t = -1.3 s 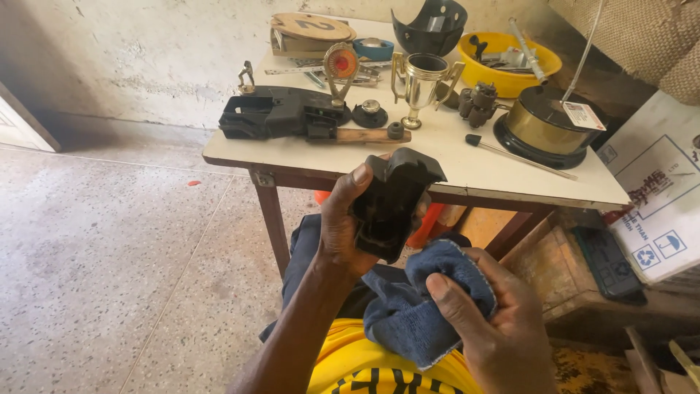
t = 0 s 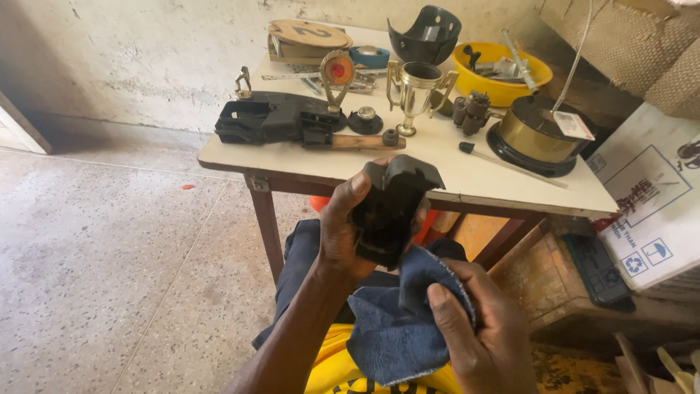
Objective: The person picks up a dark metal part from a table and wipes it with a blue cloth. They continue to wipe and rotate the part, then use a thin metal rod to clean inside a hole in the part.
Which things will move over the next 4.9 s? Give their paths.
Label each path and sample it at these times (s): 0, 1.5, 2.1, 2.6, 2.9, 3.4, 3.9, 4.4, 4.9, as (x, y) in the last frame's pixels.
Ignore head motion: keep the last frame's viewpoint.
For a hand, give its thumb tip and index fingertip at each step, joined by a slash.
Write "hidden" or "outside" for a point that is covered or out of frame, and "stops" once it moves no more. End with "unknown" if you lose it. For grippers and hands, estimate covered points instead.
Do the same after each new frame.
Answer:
left hand: (365, 180)/(412, 171) (384, 191)/(401, 154) (400, 211)/(396, 187) (397, 217)/(383, 198) (406, 218)/(390, 196) (389, 215)/(379, 196) (388, 210)/(371, 187) (382, 204)/(358, 171) (396, 224)/(362, 170)
right hand: (434, 289)/(421, 277) (403, 249)/(406, 214) (381, 273)/(401, 228) (473, 173)/(470, 164) (472, 158)/(461, 130) (547, 123)/(561, 85) (573, 281)/(624, 276) (513, 311)/(535, 329) (465, 317)/(456, 296)

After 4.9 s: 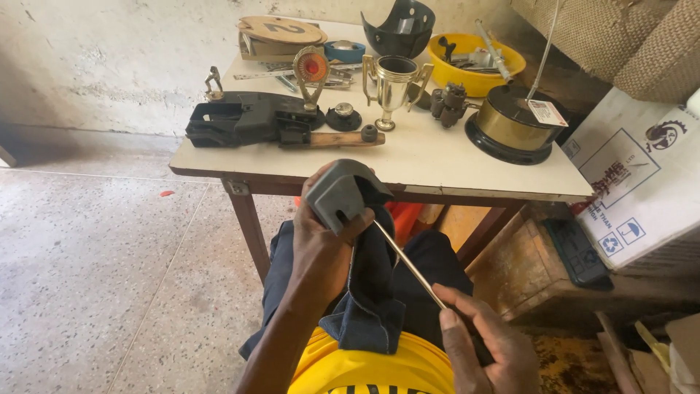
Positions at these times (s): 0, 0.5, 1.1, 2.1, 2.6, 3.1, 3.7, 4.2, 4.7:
left hand: (373, 223)/(337, 169) (340, 233)/(349, 163) (345, 182)/(329, 153) (219, 219)/(237, 214) (224, 194)/(271, 175) (226, 181)/(282, 153) (294, 184)/(347, 176) (371, 242)/(361, 221) (339, 212)/(337, 192)
right hand: (447, 311)/(438, 291) (432, 303)/(420, 275) (413, 309)/(401, 274) (346, 263)/(350, 257) (301, 294)/(310, 290) (349, 279)/(342, 273) (383, 255)/(387, 236) (362, 229)/(385, 217) (442, 298)/(433, 267)

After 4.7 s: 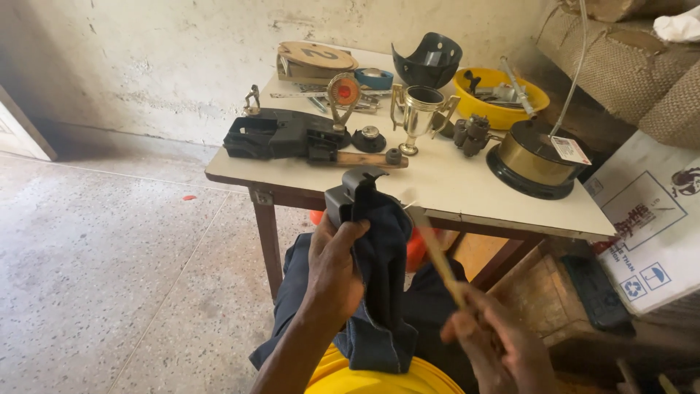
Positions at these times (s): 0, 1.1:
left hand: (366, 222)/(363, 204) (342, 206)/(353, 193)
right hand: (459, 315)/(450, 285) (418, 322)/(410, 290)

